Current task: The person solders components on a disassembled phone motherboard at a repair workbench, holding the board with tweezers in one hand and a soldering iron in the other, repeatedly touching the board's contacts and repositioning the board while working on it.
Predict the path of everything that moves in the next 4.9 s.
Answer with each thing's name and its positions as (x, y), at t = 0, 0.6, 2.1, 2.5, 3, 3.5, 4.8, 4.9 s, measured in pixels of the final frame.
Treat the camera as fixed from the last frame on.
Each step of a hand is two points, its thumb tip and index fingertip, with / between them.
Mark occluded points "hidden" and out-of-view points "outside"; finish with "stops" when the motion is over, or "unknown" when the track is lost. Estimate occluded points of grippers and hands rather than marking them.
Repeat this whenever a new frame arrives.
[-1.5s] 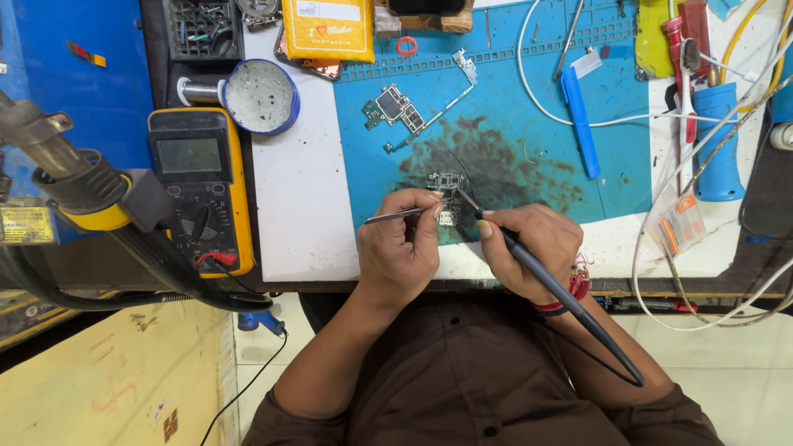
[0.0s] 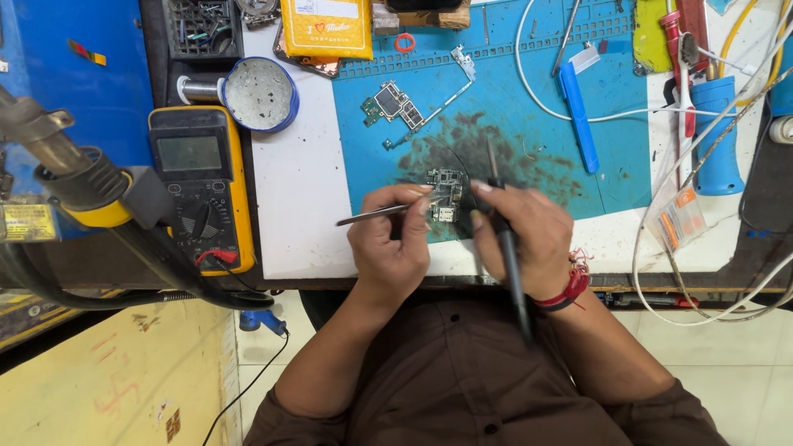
small phone motherboard: (445, 195) (428, 194) (432, 181) stops
metal tweezers: (384, 212) (339, 212) (381, 204) stops
dark grey soldering iron: (506, 238) (461, 210) (512, 257) (517, 256) (509, 259) stops
left hand: (423, 201)/(413, 196) (368, 201)/(351, 191) (417, 195)/(407, 190) stops
right hand: (479, 213)/(483, 185) (432, 215)/(444, 167) (471, 231)/(479, 226) (476, 227)/(486, 221) (465, 232)/(477, 229) stops

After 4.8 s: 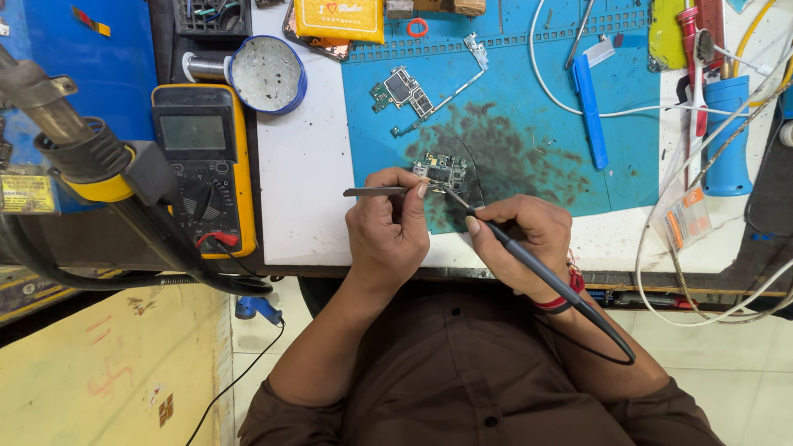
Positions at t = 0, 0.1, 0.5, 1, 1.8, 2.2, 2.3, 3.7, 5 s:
metal tweezers: (384, 191) (384, 192) (383, 191) (387, 190) (386, 191) (384, 190) (377, 178) (368, 208) (392, 202)
dark grey soldering iron: (514, 249) (514, 249) (521, 246) (494, 243) (515, 241) (514, 242) (519, 238) (473, 211) (516, 254)
left hand: (420, 183)/(411, 179) (421, 184)/(411, 178) (421, 185)/(409, 179) (422, 183)/(412, 179) (421, 182)/(409, 176) (419, 180)/(410, 174) (408, 177)/(410, 167) (402, 199)/(396, 186) (424, 191)/(420, 187)
right hand: (473, 221)/(482, 215) (473, 220)/(482, 214) (481, 214)/(487, 204) (462, 219)/(472, 181) (471, 210)/(479, 203) (475, 212)/(481, 205) (479, 206)/(489, 197) (464, 204)/(451, 173) (474, 221)/(484, 223)

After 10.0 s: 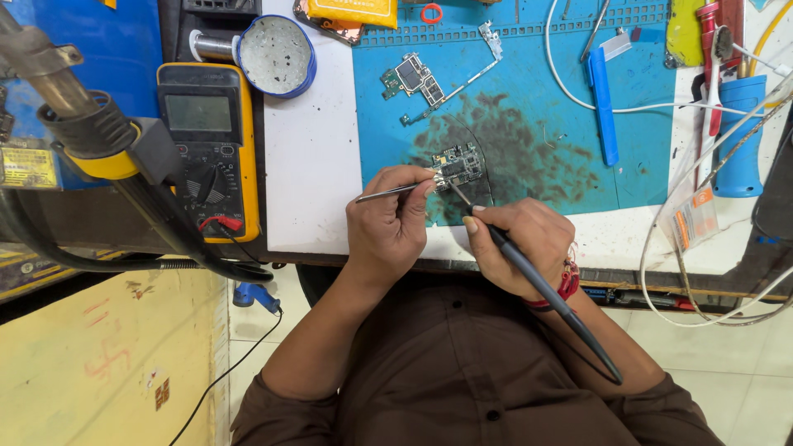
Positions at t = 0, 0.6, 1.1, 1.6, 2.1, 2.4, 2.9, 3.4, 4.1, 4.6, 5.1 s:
dark grey soldering iron: (512, 251) (511, 251) (536, 231) (544, 219) (542, 218) (543, 218) (540, 233) (531, 234) (530, 237) stops
right hand: (470, 216)/(483, 214) (470, 216)/(483, 213) (496, 205)/(519, 190) (491, 201)/(501, 192) (486, 200)/(497, 192) (488, 199)/(498, 191) (494, 203)/(498, 203) (487, 204)/(493, 206) (487, 206)/(491, 208) (489, 210)/(494, 213) (482, 210)/(490, 211)

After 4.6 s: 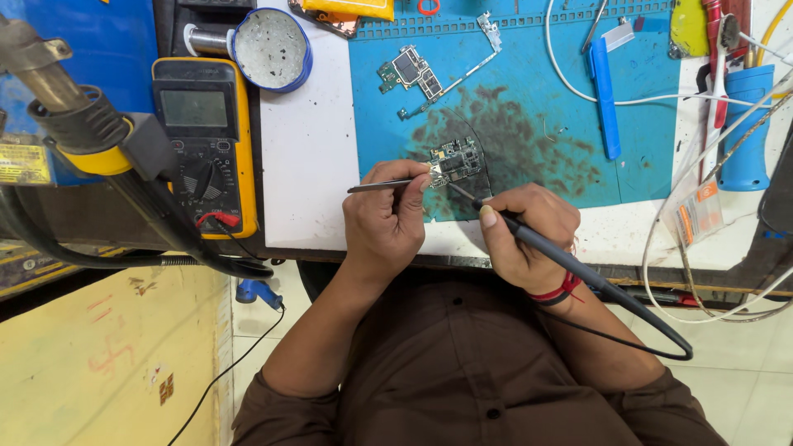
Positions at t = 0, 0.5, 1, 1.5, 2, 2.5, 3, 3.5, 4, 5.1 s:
dark grey soldering iron: (528, 235) (526, 238) (525, 236) (523, 239) (516, 243) (515, 247) (509, 236) (523, 226) (521, 245) (521, 245)
right hand: (488, 205)/(493, 208) (481, 205)/(488, 206) (483, 205)/(492, 206) (481, 205)/(489, 208) (474, 212)/(483, 212) (474, 213)/(483, 213) (479, 197)/(481, 179) (489, 198)/(512, 170) (479, 213)/(492, 213) (478, 212)/(491, 214)

